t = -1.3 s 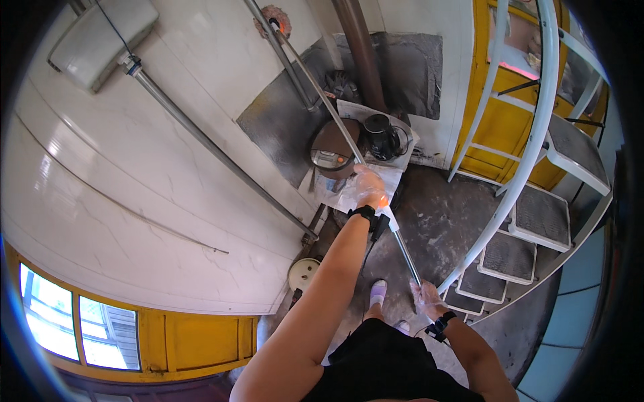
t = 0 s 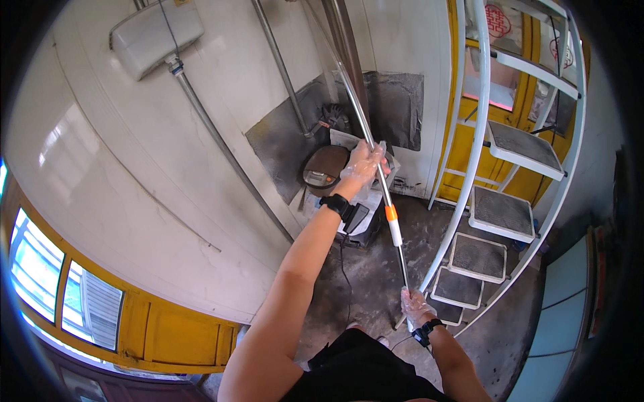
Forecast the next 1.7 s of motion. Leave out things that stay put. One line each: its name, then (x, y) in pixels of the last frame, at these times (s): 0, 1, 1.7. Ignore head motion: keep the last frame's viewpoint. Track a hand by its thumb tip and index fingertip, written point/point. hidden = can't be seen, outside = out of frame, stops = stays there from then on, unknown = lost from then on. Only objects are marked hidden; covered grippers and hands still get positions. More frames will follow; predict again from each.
long-handled mop with orange fluffy head: (362, 119) (362, 266) hidden
left hand: (382, 147)/(378, 151) (390, 349)/(392, 337) unknown
right hand: (402, 292)/(404, 300) (389, 376)/(396, 378) unknown

